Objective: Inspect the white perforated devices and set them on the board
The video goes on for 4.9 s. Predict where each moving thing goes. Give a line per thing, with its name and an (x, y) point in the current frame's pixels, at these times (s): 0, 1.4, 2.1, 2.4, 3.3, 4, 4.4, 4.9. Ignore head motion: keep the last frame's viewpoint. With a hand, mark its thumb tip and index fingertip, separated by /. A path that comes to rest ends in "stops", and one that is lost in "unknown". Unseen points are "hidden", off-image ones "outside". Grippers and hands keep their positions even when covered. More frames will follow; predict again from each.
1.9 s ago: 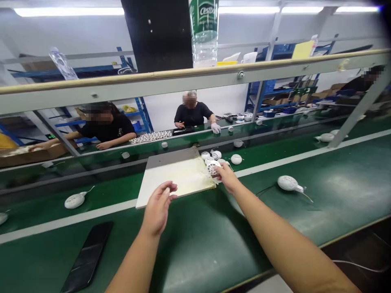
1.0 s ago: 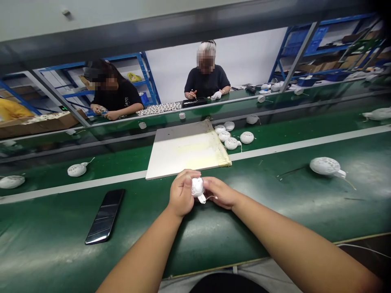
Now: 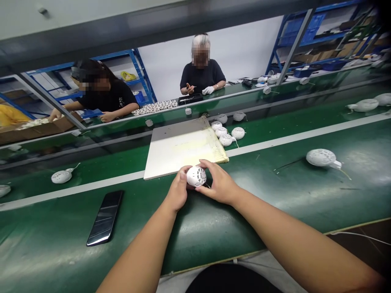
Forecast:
white perforated device: (196, 176) (158, 161) (125, 158) stops
white perforated device: (225, 140) (225, 140) (228, 137) (218, 136) (206, 183) (202, 169) (210, 179) (214, 185)
left hand: (183, 171)/(193, 167) (167, 158)/(163, 158) (225, 140)/(219, 133) (217, 144)/(210, 132) (194, 174)/(206, 176) (189, 168)/(195, 162) (213, 188)/(210, 171) (223, 196)/(217, 175)
right hand: (197, 190)/(198, 162) (211, 158)/(208, 156) (217, 153)/(215, 157) unknown

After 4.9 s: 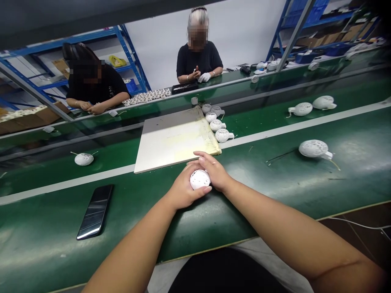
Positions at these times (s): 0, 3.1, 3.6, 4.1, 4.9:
white perforated device: (200, 180) (95, 155) stops
white perforated device: (222, 135) (219, 132) (189, 171) (178, 174) (190, 176)
right hand: (199, 158)/(194, 154) (216, 137)/(223, 128) (194, 158)/(184, 173) (184, 172)/(181, 175) (195, 156)/(187, 157)

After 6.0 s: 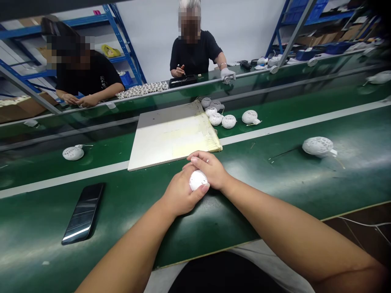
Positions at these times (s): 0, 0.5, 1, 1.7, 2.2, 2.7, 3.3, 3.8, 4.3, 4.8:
white perforated device: (198, 181) (128, 141) (87, 153) stops
white perforated device: (216, 119) (216, 119) (221, 123) (184, 174) (180, 184) (193, 187) (178, 178) (194, 196) (147, 152) (44, 165)
white perforated device: (250, 117) (250, 117) (250, 117) (250, 117) (250, 117) (250, 117) (250, 117) (250, 117) (250, 117) (219, 122)
left hand: (208, 185)/(203, 167) (122, 137)/(133, 146) (158, 151)/(159, 141) (191, 181)/(186, 156) (175, 167)/(188, 166) (189, 168)/(203, 174) (178, 165)/(187, 159) (208, 193)/(207, 173) (157, 146)/(155, 147) (146, 143)/(140, 135)
right hand: (190, 159)/(188, 162) (199, 146)/(198, 146) (219, 130)/(220, 117) (194, 158)/(185, 167) (194, 153)/(186, 161) (201, 153)/(188, 155) (183, 188)/(179, 160) (192, 162)/(184, 164) (202, 147)/(197, 148) (215, 131)/(224, 116)

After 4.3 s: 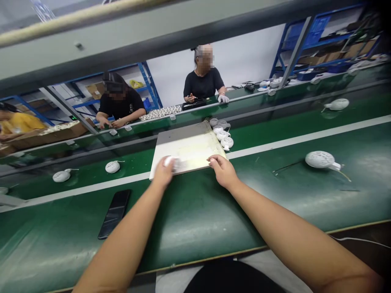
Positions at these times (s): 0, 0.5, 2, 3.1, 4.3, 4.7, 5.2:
white perforated device: (170, 163) (75, 174) stops
white perforated device: (227, 142) (225, 139) (186, 182) (197, 179) hidden (131, 159) (131, 159)
white perforated device: (222, 136) (222, 136) (222, 136) (222, 136) (222, 136) (222, 136) (204, 164)
left hand: (173, 159)/(171, 160) (166, 157)/(162, 150) (179, 170)/(193, 171) (201, 182)/(202, 173) unknown
right hand: (210, 160)/(207, 161) (222, 146)/(229, 134) (195, 180)/(192, 186) (201, 188)/(199, 160) (215, 153)/(212, 149) (226, 146)/(226, 145) (210, 157)/(212, 160)

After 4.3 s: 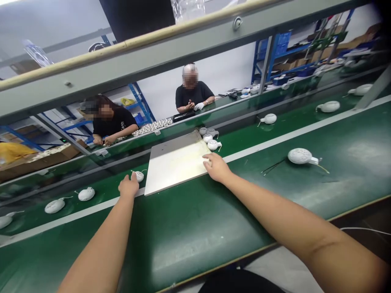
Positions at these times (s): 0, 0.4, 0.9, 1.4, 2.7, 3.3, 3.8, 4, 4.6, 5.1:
white perforated device: (213, 144) (213, 144) (196, 174) (180, 195) (186, 194) (199, 203) (146, 186) (131, 180) stops
white perforated device: (208, 139) (208, 139) (208, 139) (208, 139) (208, 139) (208, 139) (208, 139) (208, 139) (208, 138) (198, 170)
right hand: (206, 161)/(203, 158) (217, 152)/(217, 151) (200, 166)/(202, 169) (188, 188)/(190, 191) (190, 204)/(185, 178) (194, 183)/(191, 181) (196, 175)/(194, 174) (202, 156)/(200, 154) (205, 140)/(210, 133) (198, 167)/(198, 165)

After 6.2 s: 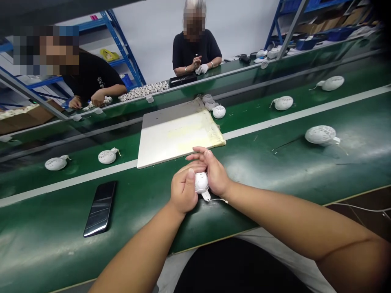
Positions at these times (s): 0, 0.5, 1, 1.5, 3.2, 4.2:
white perforated device: (200, 182) (197, 180) (189, 168) (206, 183) (102, 151) (102, 151)
white perforated device: (211, 105) (211, 105) (211, 105) (211, 105) (204, 96) (183, 129)
left hand: (193, 172)/(207, 171) (191, 168)/(202, 170) (190, 167)/(194, 159) (215, 188)/(210, 167) (186, 170)/(190, 173) (187, 170)/(191, 174)
right hand: (209, 150)/(194, 151) (201, 152)/(192, 151) (197, 174)/(191, 149) (200, 157)/(193, 159) (200, 94)/(206, 92) (214, 118)/(219, 108)

